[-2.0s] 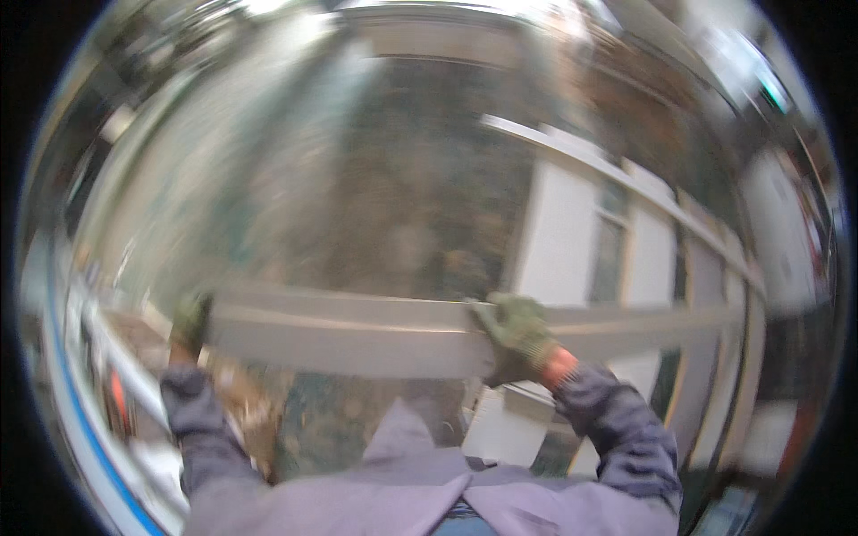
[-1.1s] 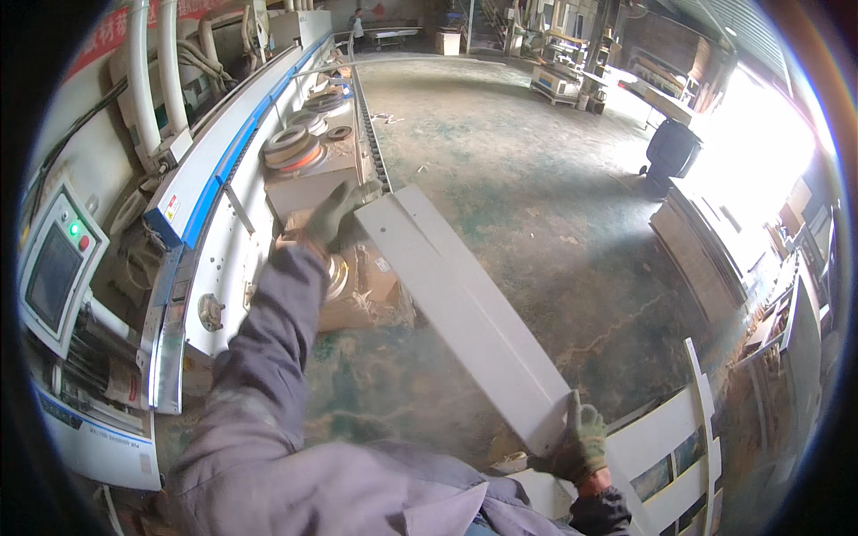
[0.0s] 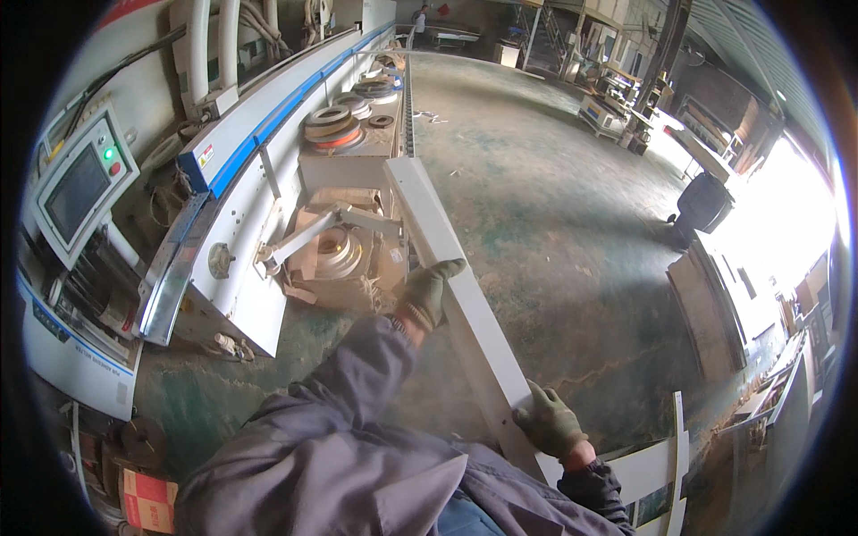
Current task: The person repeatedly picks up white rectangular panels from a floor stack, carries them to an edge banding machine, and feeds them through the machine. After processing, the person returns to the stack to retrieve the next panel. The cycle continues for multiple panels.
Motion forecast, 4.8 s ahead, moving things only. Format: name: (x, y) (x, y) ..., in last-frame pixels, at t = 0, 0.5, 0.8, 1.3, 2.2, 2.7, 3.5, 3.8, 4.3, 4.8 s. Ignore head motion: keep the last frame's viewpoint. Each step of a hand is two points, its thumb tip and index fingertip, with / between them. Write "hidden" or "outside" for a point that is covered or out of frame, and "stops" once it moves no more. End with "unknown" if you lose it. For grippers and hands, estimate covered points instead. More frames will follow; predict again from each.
pair of long narrow white boards: (503, 389) (514, 390) (487, 382) (412, 360) (321, 286) (313, 274) (317, 264) (315, 261) (314, 259) (288, 261)
left hand: (459, 260)/(459, 263) (463, 244)/(461, 247) (412, 240)/(417, 241) (274, 283)/(283, 282) (212, 272)/(215, 275) (226, 262)/(199, 263) (240, 246)/(211, 246) (240, 245)/(211, 246) (239, 248)/(212, 249) (221, 260)/(228, 264)
right hand: (517, 419)/(534, 383) (544, 469)/(540, 454) (525, 457)/(527, 451) (502, 406)/(504, 394) (365, 298)/(368, 290) (360, 290)/(346, 273) (346, 263)/(352, 263) (341, 260)/(352, 263) (331, 255)/(340, 257) (307, 253)/(317, 255)

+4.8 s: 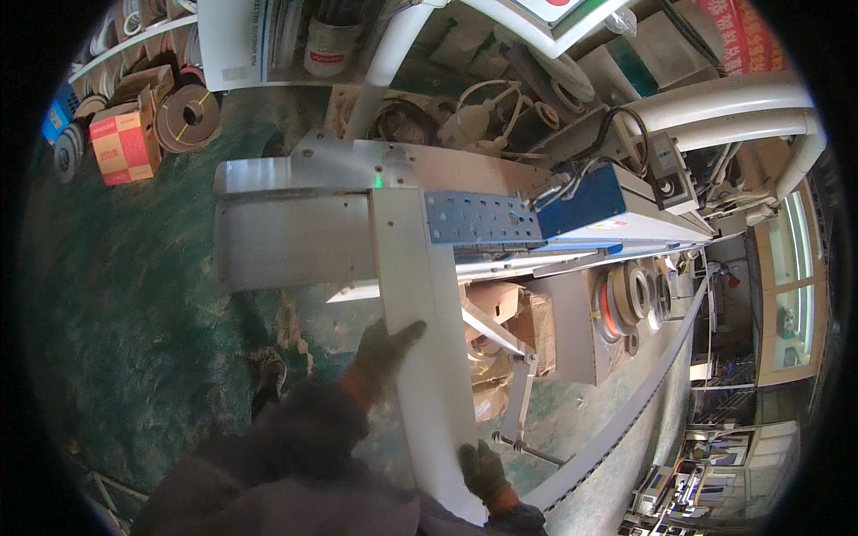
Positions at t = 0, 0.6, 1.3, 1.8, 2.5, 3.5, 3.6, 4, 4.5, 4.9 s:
pair of long narrow white boards: (442, 449) (451, 459) (446, 466) (447, 465) (460, 455) (511, 444) (520, 437) (554, 409) (585, 389) (614, 379)
left hand: (418, 323)/(416, 319) (425, 332)/(429, 334) (429, 339)/(431, 335) (432, 332)/(435, 337) (462, 331)/(460, 323) (529, 301)/(525, 301) (536, 299)/(533, 299) (570, 286)/(574, 291) (584, 276)/(584, 275) (600, 275)/(596, 283)
right hand: (461, 448)/(462, 445) (466, 462)/(469, 456) (468, 456)/(467, 455) (470, 456)/(470, 458) (485, 458)/(484, 456) (534, 410)/(534, 410) (544, 399)/(542, 403) (571, 373)/(564, 379) (595, 355)/(591, 364) (605, 364)/(609, 363)

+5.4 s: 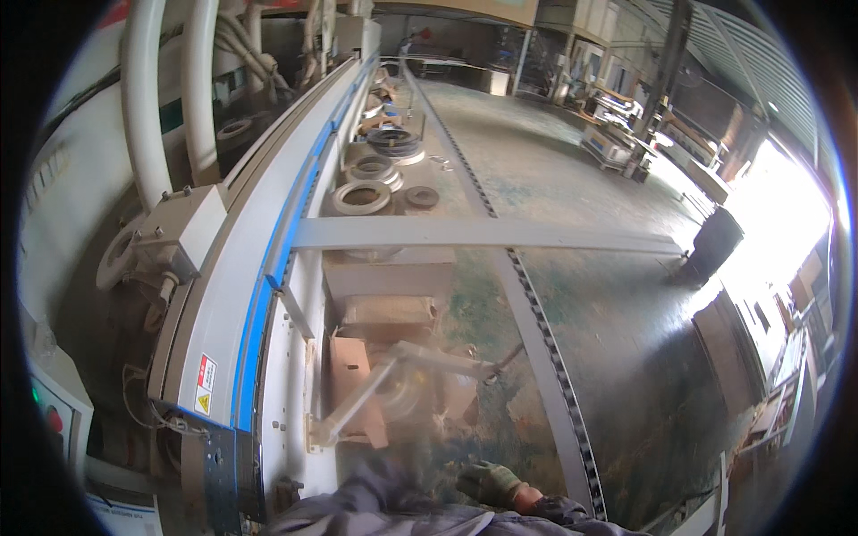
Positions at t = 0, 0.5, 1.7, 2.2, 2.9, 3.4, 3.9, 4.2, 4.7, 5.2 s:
short white grooved panel with label: hidden outside outside outside outside outside outside (655, 523) (645, 504) (636, 488)
left hand: (408, 437)/(407, 443) (423, 505)/(418, 504) outside (635, 524)/(633, 521) (707, 437)/(702, 431) (685, 472)/(683, 473) (622, 477)/(623, 483) (626, 514)/(622, 523) (608, 498)/(604, 500) (603, 483)/(597, 482)
right hand: (459, 487)/(458, 479) outside outside outside outside outside outside outside outside outside/(661, 527)

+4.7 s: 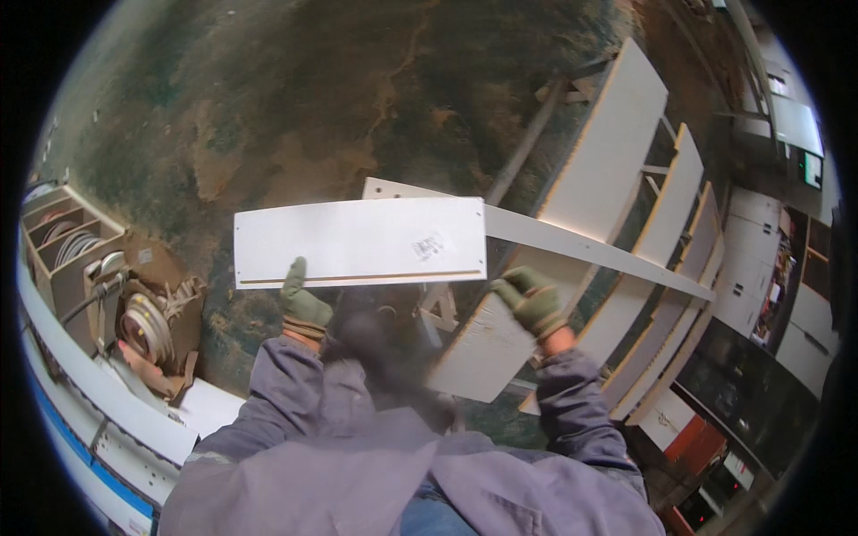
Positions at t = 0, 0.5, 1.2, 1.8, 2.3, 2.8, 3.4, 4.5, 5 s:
long narrow white strip with drilled holes: (576, 245) (581, 241) (532, 288) (386, 376) (199, 431) (160, 456) (177, 431) (166, 453) (165, 452)
short white grooved panel with label: (359, 241) (268, 266) (203, 373) (158, 466) (173, 493) (202, 518) (209, 527) (213, 520) (211, 513)
left hand: (297, 262)/(309, 252) (241, 277)/(252, 260) (199, 367)/(187, 318) (136, 479)/(130, 462) (191, 525)/(185, 513) (223, 524)/(221, 519) stops
right hand: (491, 287)/(495, 282) (511, 245)/(512, 205) (366, 396)/(351, 352) (437, 440)/(438, 416) (240, 504)/(189, 481) (165, 452)/(144, 437) (176, 466)/(168, 446) (169, 461)/(158, 431) (171, 445)/(160, 418)

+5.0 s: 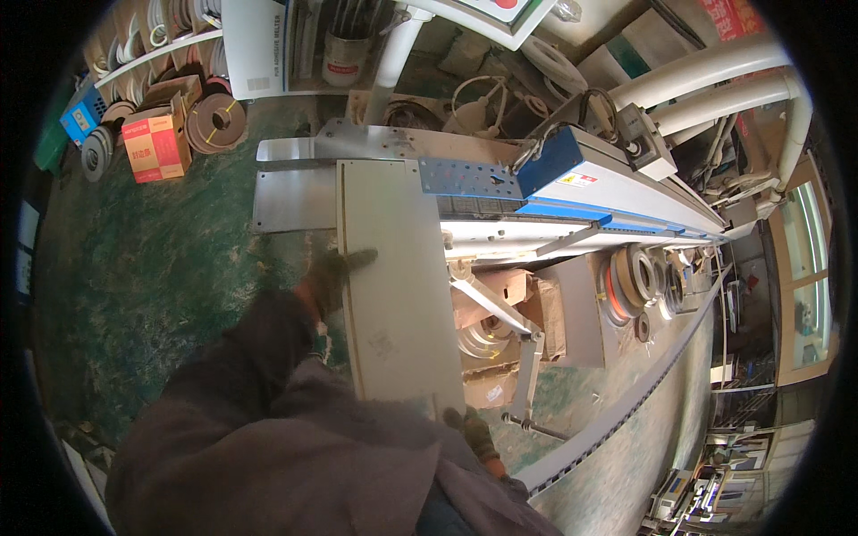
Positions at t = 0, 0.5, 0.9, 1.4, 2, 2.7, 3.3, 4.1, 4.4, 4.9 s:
long narrow white strip with drilled holes: (454, 409) (425, 297) (420, 305) (424, 313) (429, 316) (450, 322) (483, 316) (545, 299) (581, 295) (678, 271)
short white grooved panel with label: (389, 288) (374, 175) (363, 171) (366, 186) (371, 188) (400, 202) (432, 203) (500, 209) (545, 209) (657, 242)
left hand: (370, 246)/(376, 252) (372, 256)/(368, 258) (371, 259)/(377, 269) (369, 250)/(383, 267) (375, 265)/(383, 268) (380, 255)/(386, 270) (392, 260)/(395, 266) (429, 256)/(430, 258) (464, 259)/(462, 262) (522, 244)/(520, 249)
right hand: (444, 417)/(458, 412) (445, 378)/(451, 376) (443, 392)/(454, 382) (454, 392)/(454, 390) (454, 395)/(460, 390) (459, 402)/(456, 398) (465, 390)/(470, 386) (490, 373)/(494, 372) (515, 358)/(517, 361) (561, 336)/(556, 337)

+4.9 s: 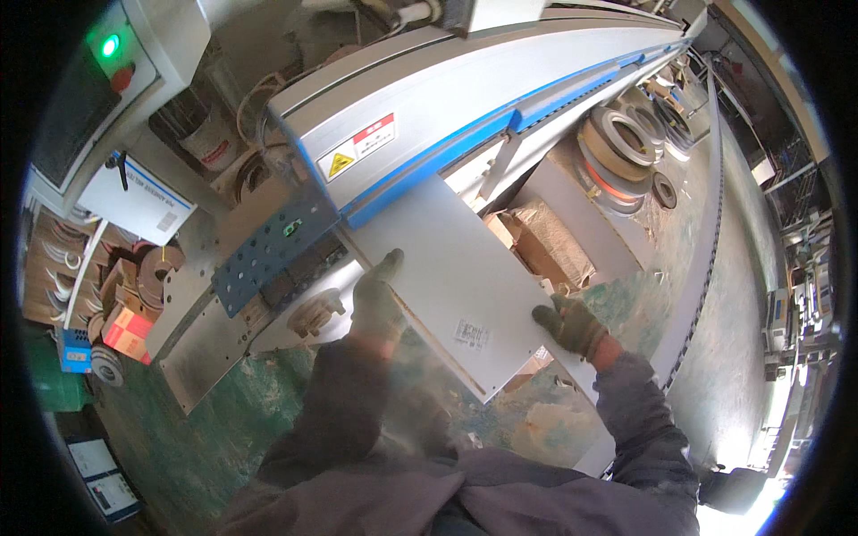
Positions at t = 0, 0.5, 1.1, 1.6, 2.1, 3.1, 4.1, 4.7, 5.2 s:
long narrow white strip with drilled holes: (583, 373) (681, 392) (750, 428) (750, 428) (750, 428) (750, 428) hidden hidden hidden
short white grooved panel with label: (442, 275) (533, 277) (430, 86) (430, 86) (430, 86) (430, 86) hidden hidden hidden
left hand: (397, 249)/(409, 246) (451, 184)/(462, 186) unknown
right hand: (536, 311)/(539, 305) (597, 232)/(607, 228) (437, 440)/(440, 436) (439, 424)/(442, 421) (460, 429)/(461, 424) (456, 483)/(457, 479) (328, 532)/(325, 528) (261, 496)/(261, 493) (250, 482)/(248, 474)

